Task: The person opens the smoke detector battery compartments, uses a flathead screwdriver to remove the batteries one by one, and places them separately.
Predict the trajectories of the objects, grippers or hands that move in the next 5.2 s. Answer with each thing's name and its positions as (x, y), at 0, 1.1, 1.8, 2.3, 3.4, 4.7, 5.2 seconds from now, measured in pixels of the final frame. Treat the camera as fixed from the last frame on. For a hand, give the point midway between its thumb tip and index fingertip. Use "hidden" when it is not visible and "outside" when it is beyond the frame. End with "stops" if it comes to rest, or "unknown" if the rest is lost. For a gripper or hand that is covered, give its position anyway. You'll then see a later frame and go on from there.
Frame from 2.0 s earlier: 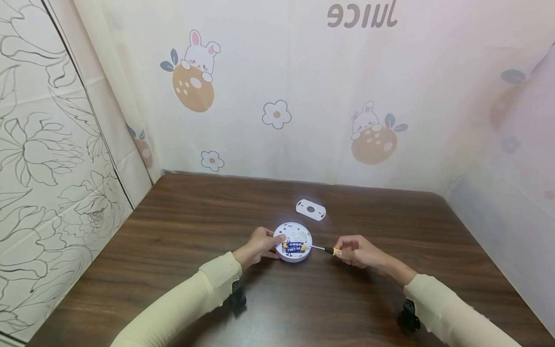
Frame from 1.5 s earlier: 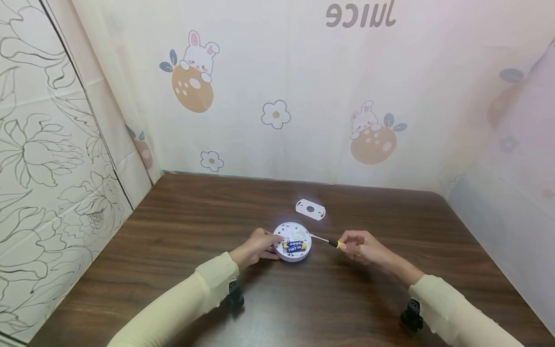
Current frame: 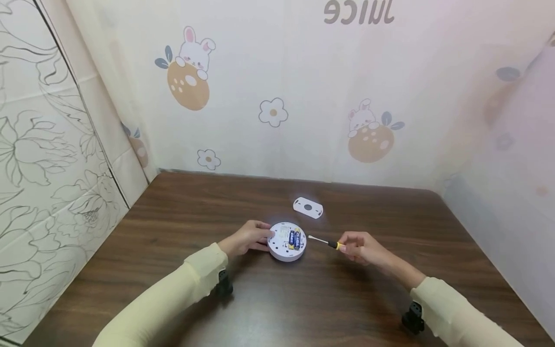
yellow and black screwdriver: (336, 245) (326, 240) (325, 234) (318, 228) (323, 233) (324, 241) (324, 242)
blue and yellow battery: (297, 241) (292, 231) (287, 231) stops
right hand: (348, 250) (338, 243) (336, 236) (331, 229) (336, 235) (336, 245) (335, 247)

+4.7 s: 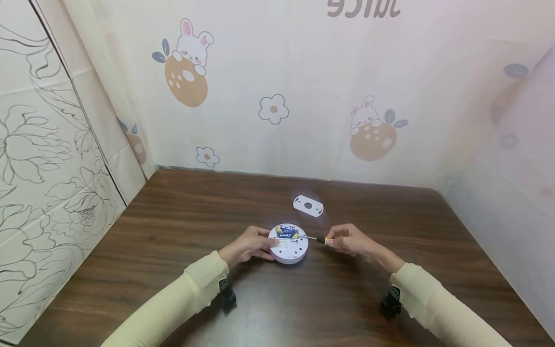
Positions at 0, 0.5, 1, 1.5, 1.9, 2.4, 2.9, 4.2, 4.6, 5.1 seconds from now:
yellow and black screwdriver: (324, 241) (324, 242) (323, 239) (326, 241) (328, 235) (339, 222) (346, 222) (351, 232) stops
right hand: (337, 245) (336, 247) (334, 243) (338, 245) (341, 238) (349, 227) (358, 225) (365, 239) stops

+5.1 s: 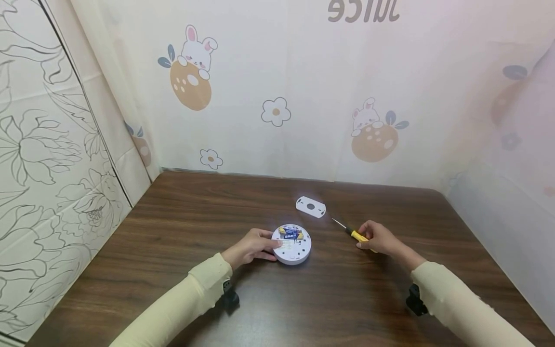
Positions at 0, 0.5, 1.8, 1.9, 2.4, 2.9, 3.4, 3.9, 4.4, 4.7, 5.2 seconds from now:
blue and yellow battery: (293, 236) (293, 236) (293, 236) (293, 235) (293, 236) (294, 235) (294, 221) (288, 207) (283, 199) (280, 200) (278, 202)
right hand: (369, 241) (368, 240) (306, 232) (305, 235) (303, 238) (304, 235) (304, 224) (298, 210) (295, 200) (290, 200) (288, 202)

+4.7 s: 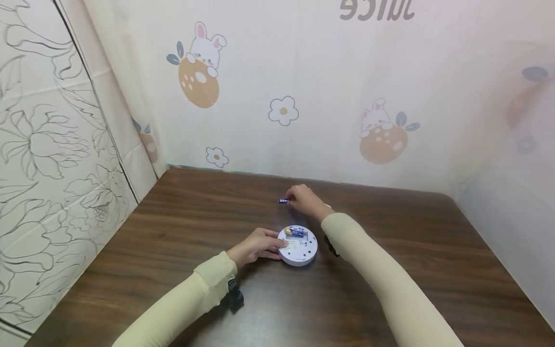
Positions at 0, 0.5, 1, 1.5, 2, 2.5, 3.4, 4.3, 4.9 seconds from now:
blue and yellow battery: (295, 232) (295, 232) (295, 232) (295, 232) (295, 232) (295, 232) (294, 231) (291, 218) (285, 208)
right hand: (296, 201) (294, 203) (295, 202) (296, 200) (301, 208) (301, 228) (303, 235) (299, 222) (294, 211)

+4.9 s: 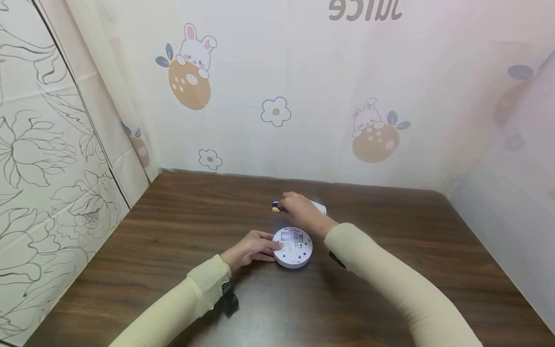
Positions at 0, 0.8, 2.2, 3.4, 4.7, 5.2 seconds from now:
white oval mounting plate: (320, 208) (320, 208) (320, 208) (309, 207) (310, 209) (312, 212)
right hand: (288, 212) (288, 208) (291, 205) (317, 209) stops

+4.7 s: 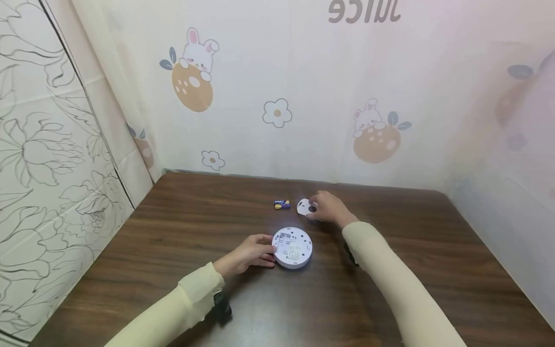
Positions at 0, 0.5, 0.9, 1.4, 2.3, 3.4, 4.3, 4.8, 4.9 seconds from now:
white oval mounting plate: (310, 208) (311, 210) (310, 215) (302, 225) (292, 243) stops
right hand: (317, 211) (318, 213) (317, 218) (308, 229) (296, 246) (297, 249) (296, 249) (300, 247) (304, 246)

